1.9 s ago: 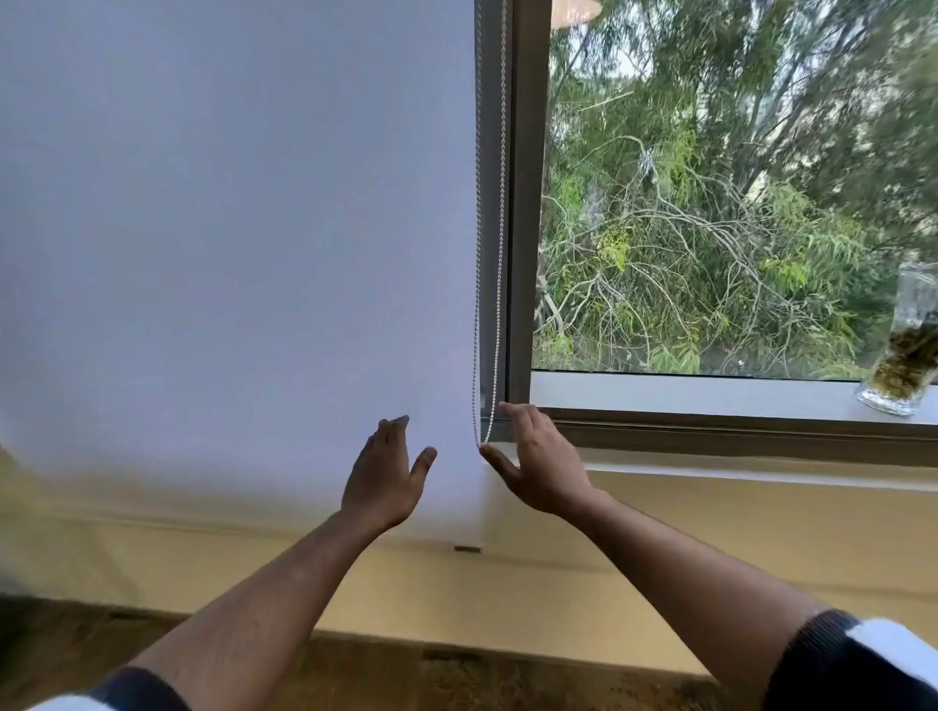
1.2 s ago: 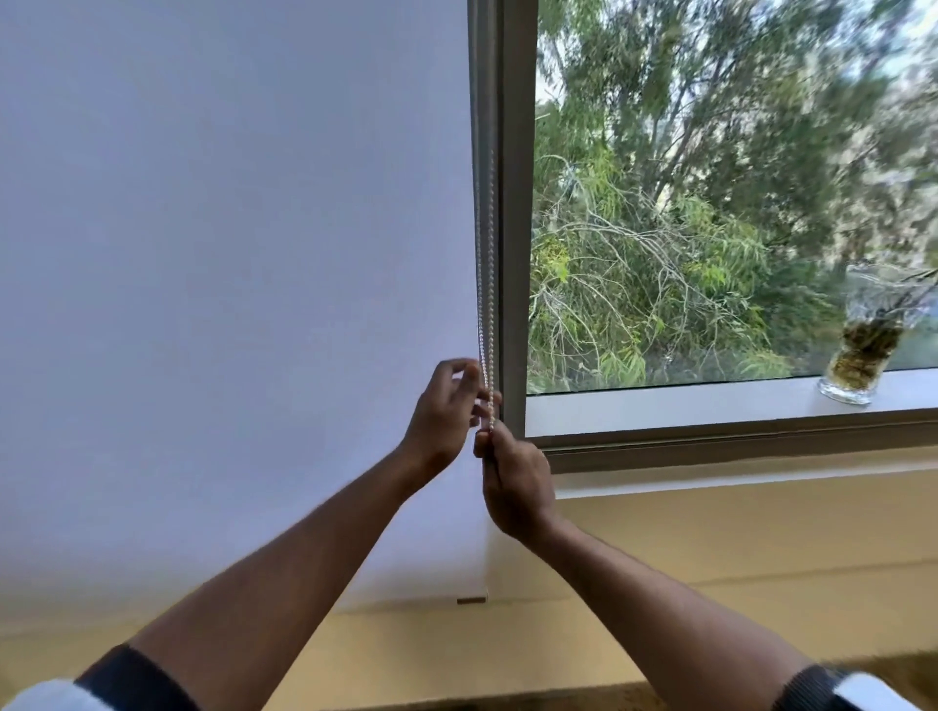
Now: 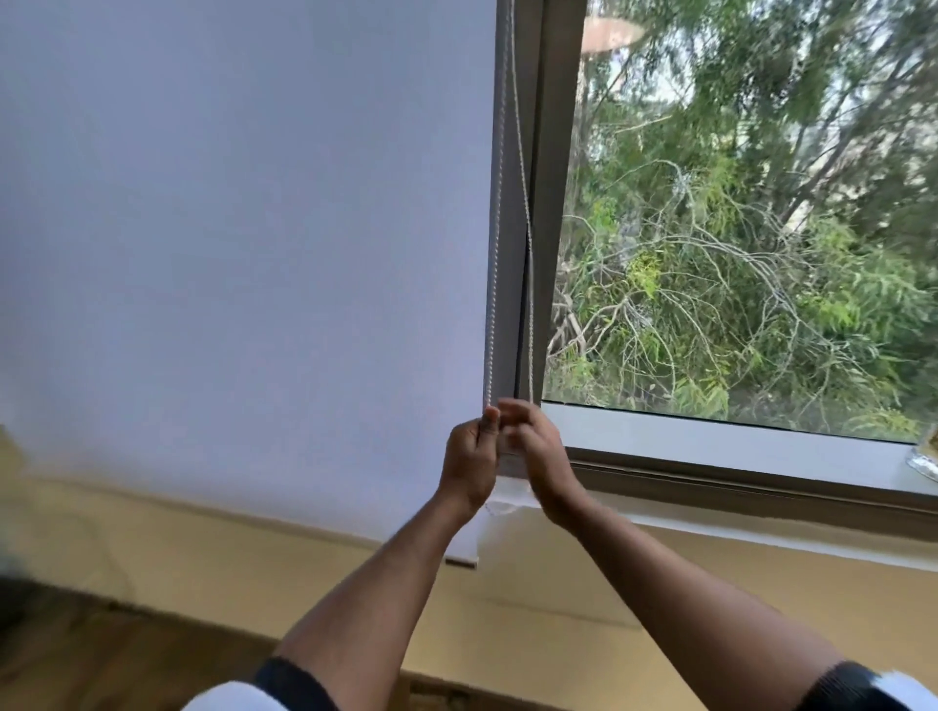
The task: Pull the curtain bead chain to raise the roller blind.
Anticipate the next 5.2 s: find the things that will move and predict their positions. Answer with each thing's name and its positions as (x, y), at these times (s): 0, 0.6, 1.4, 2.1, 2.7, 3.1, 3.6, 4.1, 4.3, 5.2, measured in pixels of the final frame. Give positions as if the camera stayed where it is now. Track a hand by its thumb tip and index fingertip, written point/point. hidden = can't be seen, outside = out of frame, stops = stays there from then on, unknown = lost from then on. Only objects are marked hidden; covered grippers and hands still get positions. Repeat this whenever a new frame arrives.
white bead chain: (495, 271) (500, 256) (489, 243) (496, 228) (484, 230) (473, 168) (478, 195) (475, 182) (474, 176) (502, 155)
white roller blind: (249, 264) (287, 232) (265, 194) (259, 187) (236, 163) (200, 129) (164, 74) (147, 48) (149, 31) outside
left hand: (491, 407)/(515, 450) (489, 436)/(510, 459) (475, 325)/(474, 379) (479, 434)/(475, 475) (438, 312)/(489, 339) (453, 166)/(464, 245) (462, 301)/(485, 361) (430, 293)/(474, 354) (415, 173)/(482, 214) (488, 188)/(487, 247)
right hand: (507, 428)/(495, 410) (498, 385)/(488, 394) (497, 506)/(483, 504) (482, 320)/(455, 320) (473, 379)/(464, 386) (457, 433)/(455, 434) (498, 283)/(471, 291) (462, 235)/(445, 247) (460, 282)/(444, 286) (515, 75)/(472, 88)

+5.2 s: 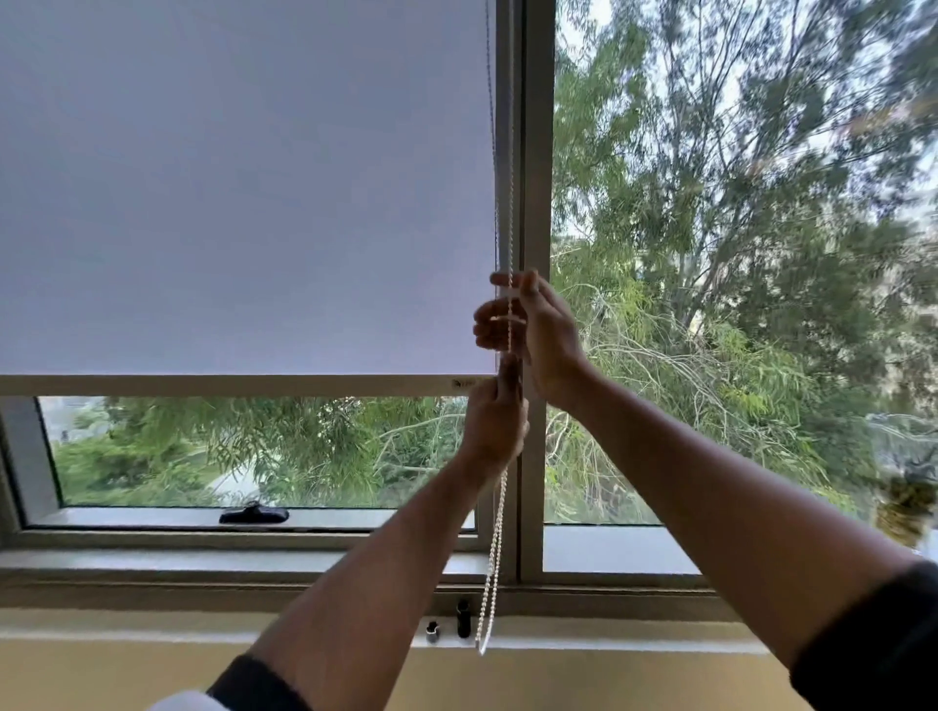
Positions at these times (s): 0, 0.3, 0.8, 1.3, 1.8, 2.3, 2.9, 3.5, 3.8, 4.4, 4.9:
white bead chain: (510, 325) (509, 318) (476, 259) (487, 172) (514, 179) (496, 176) (488, 148) (513, 227) (501, 171) (495, 208) (482, 154)
white roller blind: (246, 195) (229, 160) (205, 85) (175, 20) outside outside outside outside outside outside outside
left hand: (510, 356)/(518, 404) (515, 372)/(521, 416) (449, 213)/(500, 257) (477, 158)/(487, 218) (517, 233)/(526, 297) (450, 236)/(501, 284) (484, 120)/(489, 177) (514, 289)/(519, 336) (479, 264)/(517, 310) (491, 50)/(513, 90) (483, 209)/(490, 252)
right hand: (528, 279)/(493, 285) (507, 269)/(494, 273) (483, 351)/(471, 364) (498, 358)/(479, 370) (537, 147)/(503, 147) (501, 230)/(483, 240) (480, 345)/(477, 356) (515, 149)/(484, 145) (502, 164)/(480, 166) (495, 279)/(482, 296) (539, 286)/(522, 299)

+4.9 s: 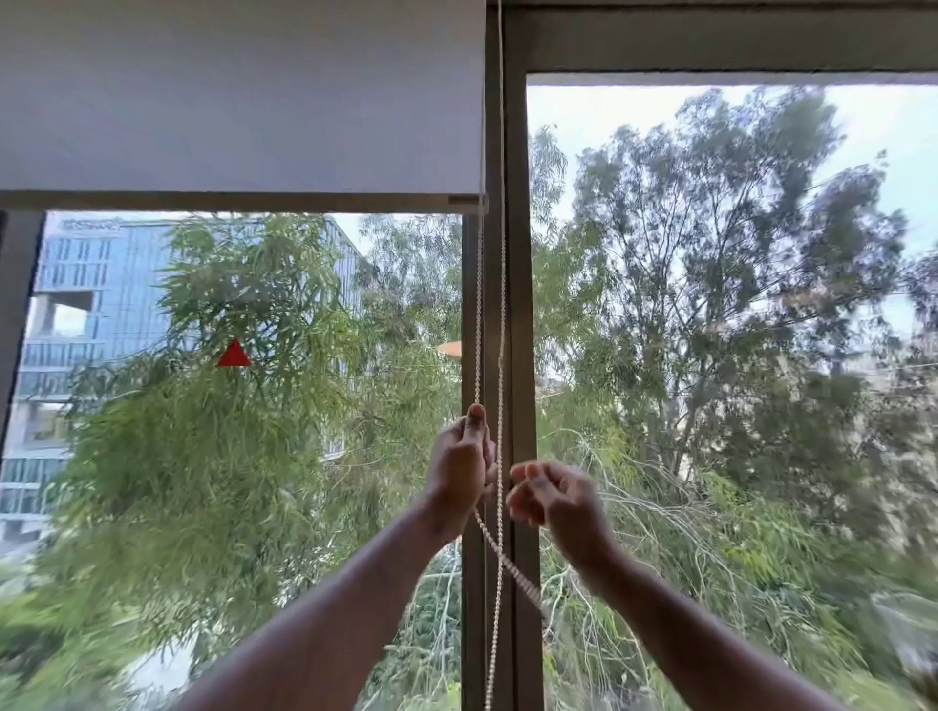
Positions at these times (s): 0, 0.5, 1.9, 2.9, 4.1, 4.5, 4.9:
white bead chain: (478, 367) (504, 384) (516, 302) (482, 272) (502, 239) (506, 243) (500, 218)
white roller blind: (242, 106) (210, 82) outside outside outside outside outside
left hand: (478, 408)/(484, 448) (513, 428)/(515, 471) (520, 325)/(526, 362) (493, 153)/(516, 168) (445, 202)/(495, 248) (501, 148)/(529, 167) (498, 226)/(527, 256)
right hand: (528, 472)/(513, 484) (506, 306)/(484, 296) (535, 261)/(514, 257) (484, 319)/(471, 331) (499, 220)/(478, 219) (497, 273)/(477, 283) (532, 282)/(501, 286)

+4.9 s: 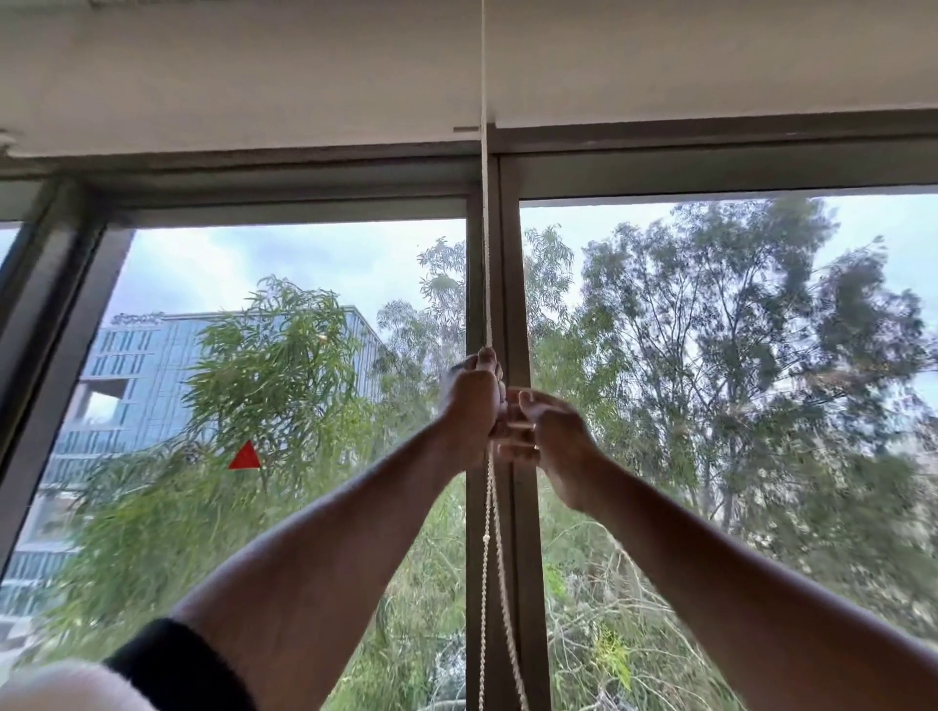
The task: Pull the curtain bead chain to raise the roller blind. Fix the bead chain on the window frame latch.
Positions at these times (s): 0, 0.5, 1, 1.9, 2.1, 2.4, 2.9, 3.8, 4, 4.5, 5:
white bead chain: (488, 344) (489, 353) (489, 458) outside outside outside outside outside outside outside outside
white roller blind: (245, 78) (233, 68) (228, 166) hidden hidden hidden hidden hidden hidden hidden hidden
left hand: (487, 351)/(513, 378) (494, 406)/(504, 444) (496, 556)/(503, 597) outside outside outside outside outside outside outside outside
right hand: (520, 400)/(492, 404) (490, 367)/(472, 348) (486, 489)/(468, 493) outside outside outside outside outside outside outside outside

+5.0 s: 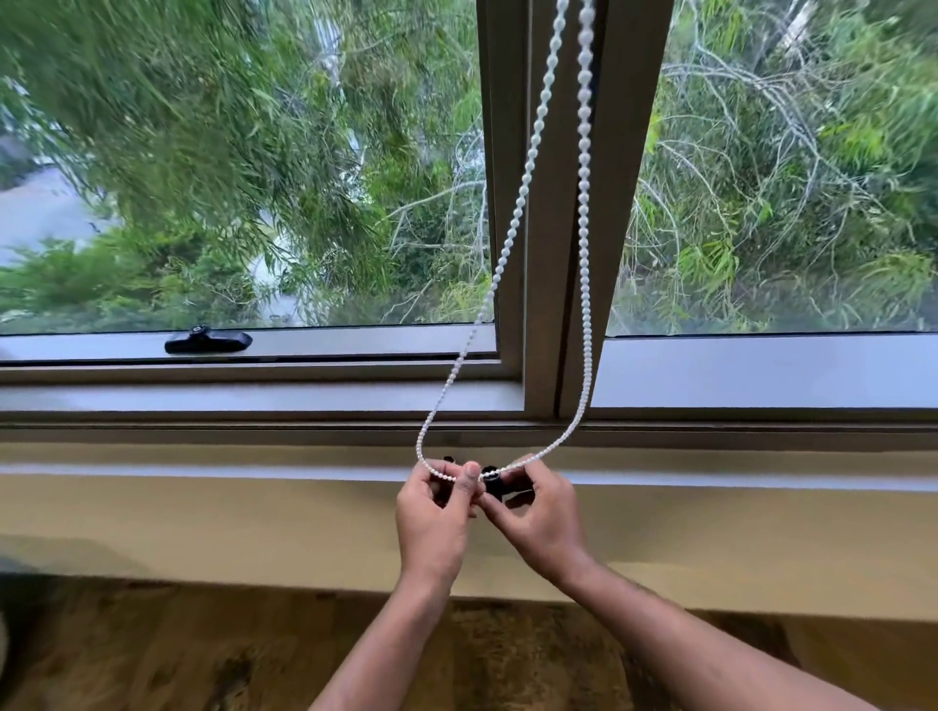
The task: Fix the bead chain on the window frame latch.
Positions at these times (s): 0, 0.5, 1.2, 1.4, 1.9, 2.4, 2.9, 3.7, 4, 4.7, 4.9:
white bead chain: (501, 264) (391, 266) (418, 270) (496, 265) (314, 284) (357, 251) (477, 217) (457, 236) (536, 236) (572, 228) (623, 218)
black chain holder: (495, 484) (489, 486) (468, 497) (456, 498) (414, 498) (411, 484) (435, 477) (464, 477) stops
small silver cap: (446, 466) (446, 466) (446, 466) (446, 466) (446, 466) (452, 467) (459, 468) (475, 450) stops
left hand: (472, 467)/(465, 478) (474, 467)/(471, 478) (462, 478)/(488, 465) (456, 478)/(483, 463) (408, 476)/(430, 481) (404, 455)/(428, 458) (425, 452)/(437, 440) (472, 458)/(471, 453) (477, 469)/(473, 457) (476, 472)/(474, 445) (475, 469)/(471, 448)
right hand: (474, 491)/(499, 482) (470, 493)/(496, 485) (459, 505)/(468, 486) (453, 506)/(458, 485) (462, 463)/(447, 459) (453, 468)/(441, 466) (461, 462)/(454, 461) (483, 458)/(466, 434) (486, 459)/(473, 431) (503, 451)/(471, 431) (498, 446)/(465, 431)

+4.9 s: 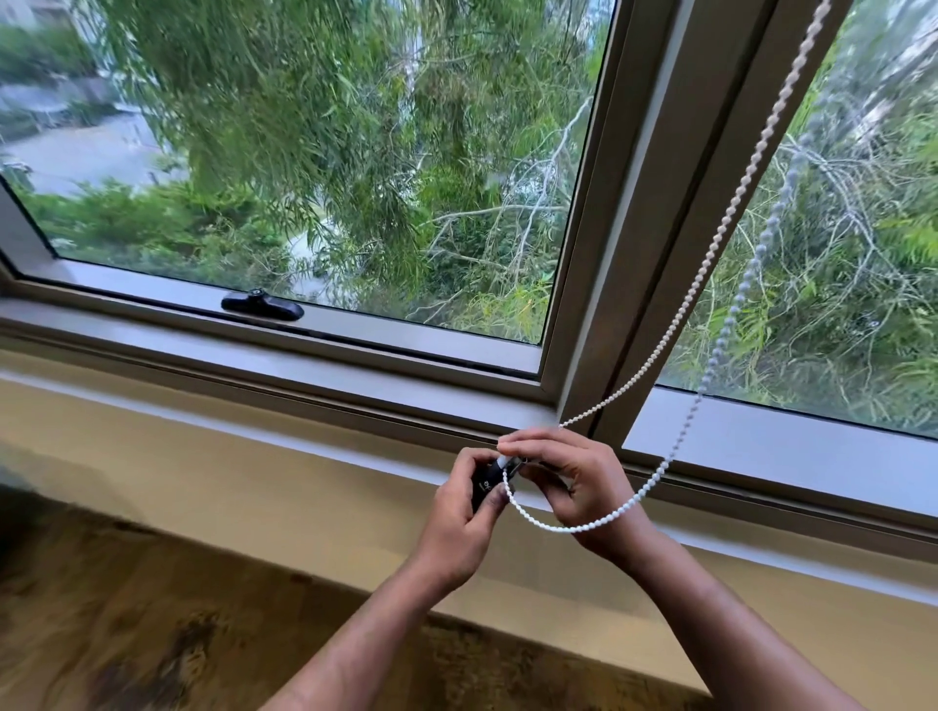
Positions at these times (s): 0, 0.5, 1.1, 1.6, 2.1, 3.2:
white bead chain: (703, 271) (698, 271) (597, 260) (624, 256) (606, 259) (661, 258)
black chain holder: (487, 482) (489, 484) (495, 488) (500, 495) (520, 494) (568, 491)
small silver cap: (507, 463) (513, 467) (511, 469) (518, 481) (530, 483) hidden
left hand: (504, 483)/(504, 461) (511, 484)/(512, 474) (515, 485)/(513, 476) (538, 504)/(514, 494) (541, 509)/(529, 491) (565, 463)/(577, 485)
right hand: (532, 465)/(505, 443) (525, 474)/(506, 454) (524, 477)/(508, 456) (540, 491)/(536, 476) (542, 480)/(538, 482) (581, 469)/(576, 472)

